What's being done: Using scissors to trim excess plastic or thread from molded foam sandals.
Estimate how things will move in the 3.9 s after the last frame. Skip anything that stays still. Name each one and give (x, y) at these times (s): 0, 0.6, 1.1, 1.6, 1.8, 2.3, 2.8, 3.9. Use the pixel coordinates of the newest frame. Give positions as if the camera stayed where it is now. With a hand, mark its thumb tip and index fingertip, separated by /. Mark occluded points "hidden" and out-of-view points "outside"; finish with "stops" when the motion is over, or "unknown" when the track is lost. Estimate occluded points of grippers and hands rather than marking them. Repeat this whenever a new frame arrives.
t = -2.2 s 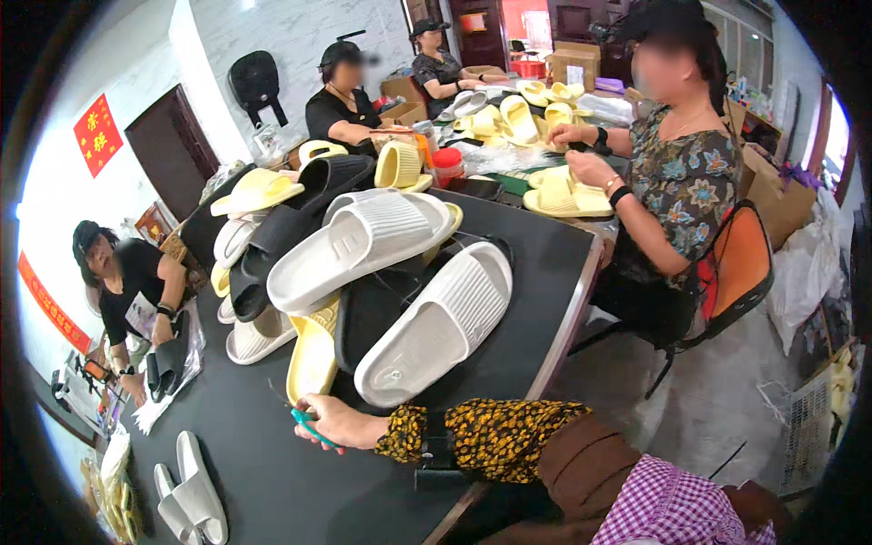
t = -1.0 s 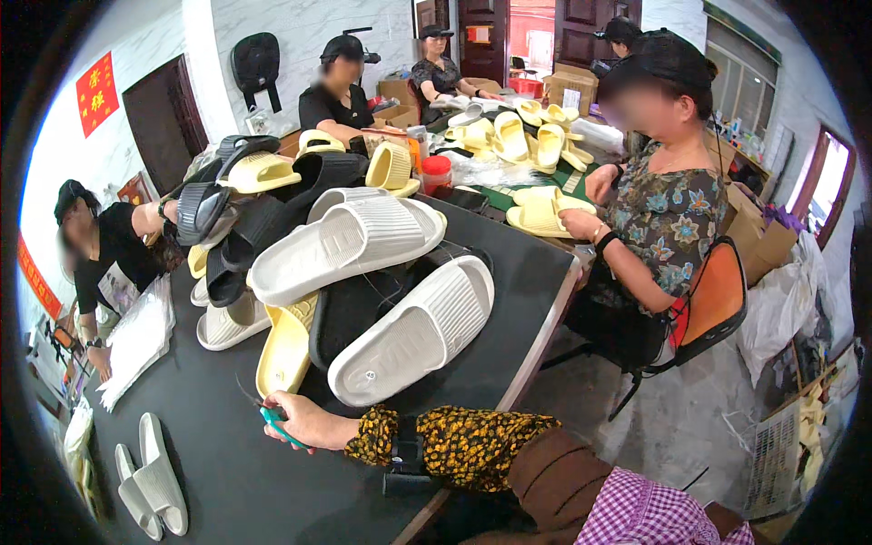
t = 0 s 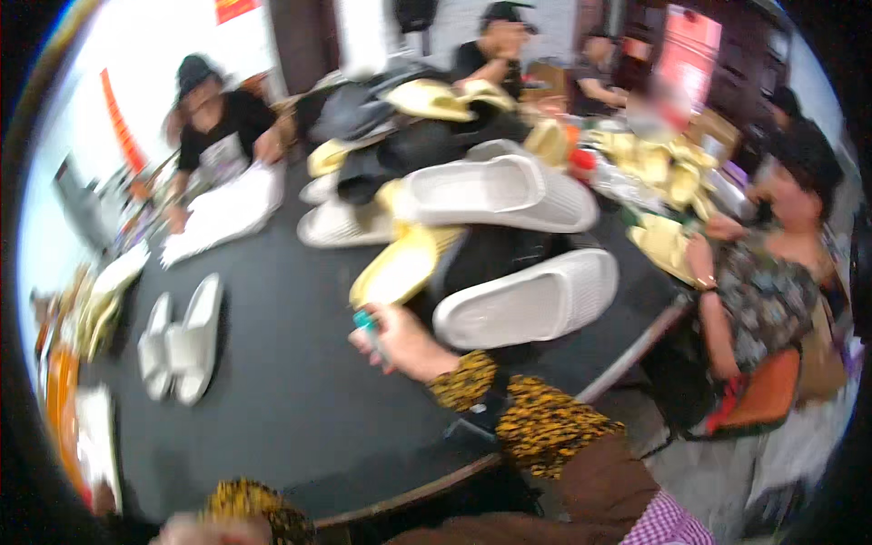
teal-handled scissors: (367, 327) (379, 320) (373, 330) (378, 306) (371, 311) (353, 356) (353, 365) (359, 349)
light grey foam sandal: (155, 347) (162, 340) (167, 344) (282, 380) stops
light grey foam sandal: (198, 339) (198, 339) (207, 337) (319, 328) (318, 331) (313, 324) stops
left hand: outside (177, 359)/(170, 350) (194, 380)/(191, 381) (316, 351)/(322, 343) (295, 340)/(301, 336) (295, 333)/(303, 329) (287, 323)/(295, 324) (287, 325)/(295, 326)
right hand: (358, 336)/(357, 312) (371, 331)/(373, 313) (359, 342)/(363, 321) (363, 315)/(367, 294) (361, 322)/(355, 303) (350, 371)/(338, 362) (354, 377)/(340, 374) (352, 355)/(345, 356)

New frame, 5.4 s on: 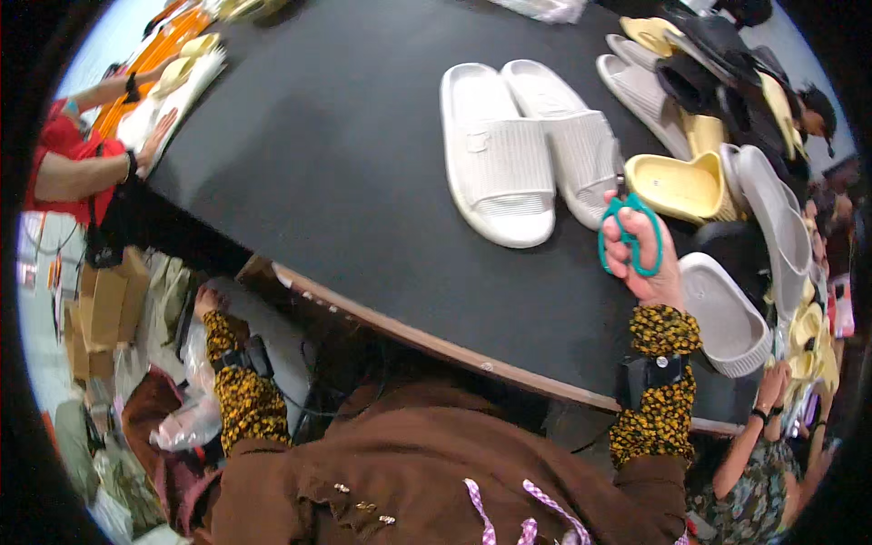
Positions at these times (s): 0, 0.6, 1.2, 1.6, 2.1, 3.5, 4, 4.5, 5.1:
teal-handled scissors: (627, 225) (621, 213) (612, 209) (612, 208) (610, 208) (604, 208) (591, 208) (594, 208) (598, 207)
light grey foam sandal: (499, 157) (499, 157) (499, 157) (499, 157) (499, 157) (529, 130) (545, 126) (553, 139) (549, 144)
light grey foam sandal: (567, 140) (567, 140) (567, 140) (567, 140) (567, 140) (504, 54) (523, 43) (546, 54) (548, 56)
left hand: (200, 280)/(202, 278) outside unknown
right hand: (626, 211)/(608, 198) (613, 215)/(599, 204) (605, 219)/(592, 205) (609, 218)/(595, 206) (601, 212)/(589, 207) (590, 217)/(601, 185) (583, 225)/(596, 197) (590, 219)/(602, 192) (593, 214)/(605, 192)

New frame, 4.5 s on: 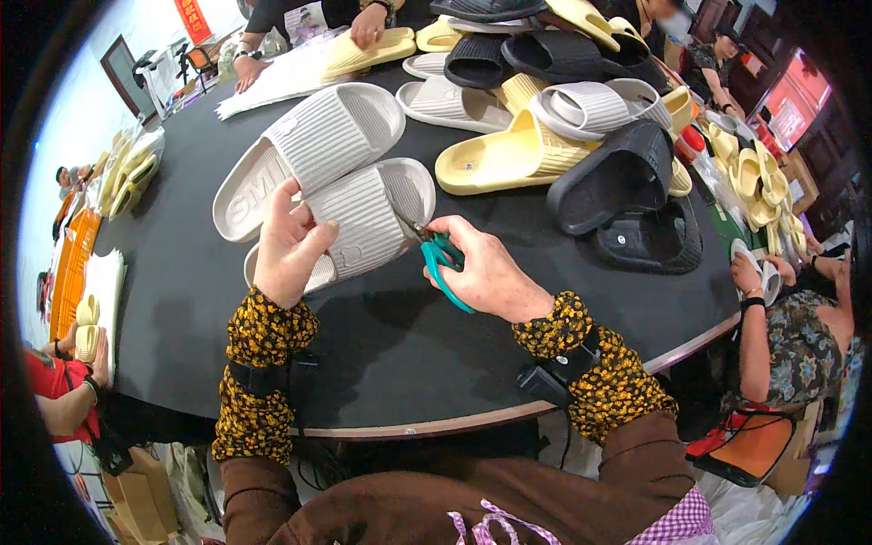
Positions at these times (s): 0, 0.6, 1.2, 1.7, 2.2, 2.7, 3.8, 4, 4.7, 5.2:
teal-handled scissors: (432, 251) (434, 247) (440, 229) (442, 226) (444, 223) (450, 220) (459, 217) (474, 210) (522, 184) (554, 166)
light grey foam sandal: (354, 222) (354, 228) (357, 245) (359, 245) (360, 247) (363, 247) (364, 248) (361, 249) (374, 279) (295, 317)
light grey foam sandal: (311, 153) (314, 152) (341, 154) (346, 150) (352, 150) (355, 150) (355, 150) (350, 152) (375, 173) (406, 196)
left hand: (331, 224)/(311, 175) (331, 228)/(317, 178) (342, 238)/(333, 189) (343, 243)/(339, 190) (346, 247)/(341, 191) (351, 249)/(348, 191) (355, 252)/(352, 195) (358, 251)/(354, 197) (352, 269)/(367, 213) (286, 319)/(307, 305)
right hand: (432, 264)/(433, 231) (433, 257)/(434, 229) (442, 245)/(447, 208) (439, 245)/(447, 207) (436, 244)/(445, 206) (440, 235)/(451, 196) (449, 228)/(458, 191) (457, 226)/(469, 185) (494, 183)/(509, 157) (538, 163)/(538, 144)

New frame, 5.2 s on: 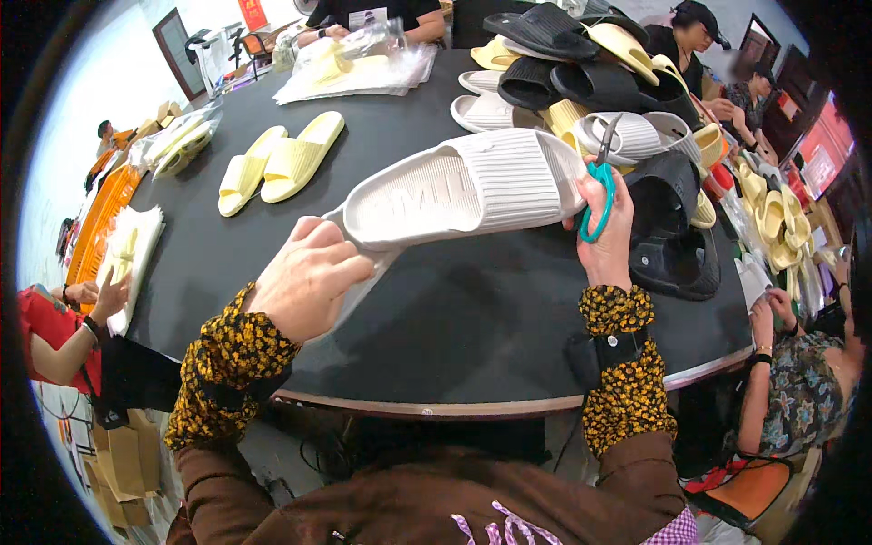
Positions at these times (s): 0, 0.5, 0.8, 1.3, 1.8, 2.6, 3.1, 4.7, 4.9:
teal-handled scissors: (599, 180) (576, 187) (537, 216) (517, 214) (552, 195) (507, 214) (510, 210) (515, 221) (516, 220)
light grey foam sandal: (352, 279) (350, 291) (363, 293) (356, 288) (343, 272) (589, 88) (582, 125) (592, 131) (592, 131)
light grey foam sandal: (466, 191) (462, 222) (440, 239) (434, 243) (461, 218) (661, 84) (655, 106) stops
left hand: (340, 282)/(364, 271) (317, 319)/(311, 254) (323, 330)/(309, 259) (319, 326)/(306, 262) (276, 287)/(286, 246) (532, 60)/(527, 50) (546, 118)/(532, 88) unknown
right hand: (586, 175)/(586, 161) (559, 191)/(560, 176) (519, 219)/(517, 200) (501, 220)/(499, 206) (541, 190)/(533, 194) (500, 203)/(490, 210) (502, 201)/(493, 204) (502, 212)/(498, 220) (502, 211)/(498, 220)

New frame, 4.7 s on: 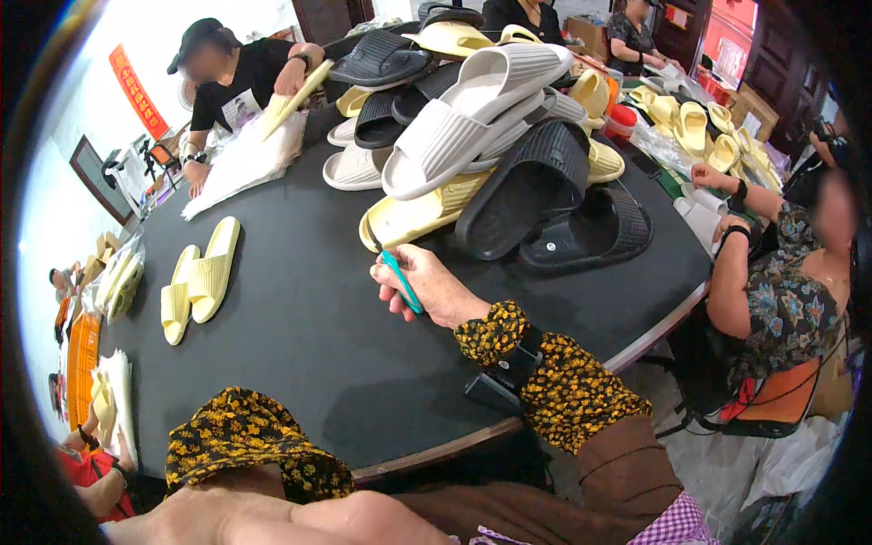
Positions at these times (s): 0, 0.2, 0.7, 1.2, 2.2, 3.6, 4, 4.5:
pair of yellow foam sandals: (198, 279) (198, 279) (198, 279) (198, 279) (200, 277) (198, 290) (195, 304) (252, 321)

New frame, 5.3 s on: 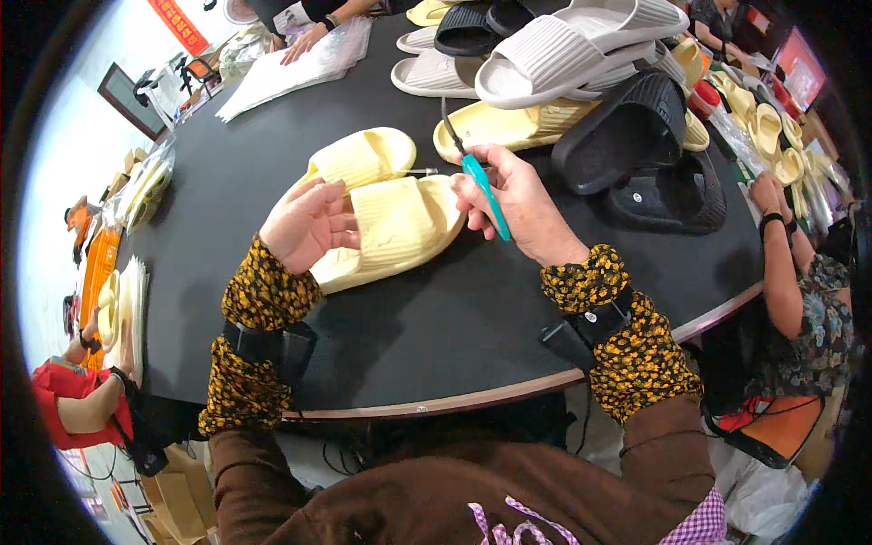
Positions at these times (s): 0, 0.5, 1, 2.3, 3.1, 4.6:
teal-handled scissors: (474, 173) (463, 182) (442, 214) (441, 211) (464, 189) (454, 189)
pair of yellow foam sandals: (371, 208) (356, 201) (323, 183) (326, 166) (346, 195) (369, 188)
left hand: (340, 184)/(356, 180) (353, 191)/(354, 171) (308, 184)/(307, 154) (323, 194)/(308, 148) (352, 204)/(348, 168) (371, 223)/(371, 175)
right hand: (455, 179)/(456, 165) (446, 192)/(450, 168) (443, 230)/(438, 198) (438, 229)/(438, 195) (456, 204)/(457, 163) (451, 203)/(456, 172)

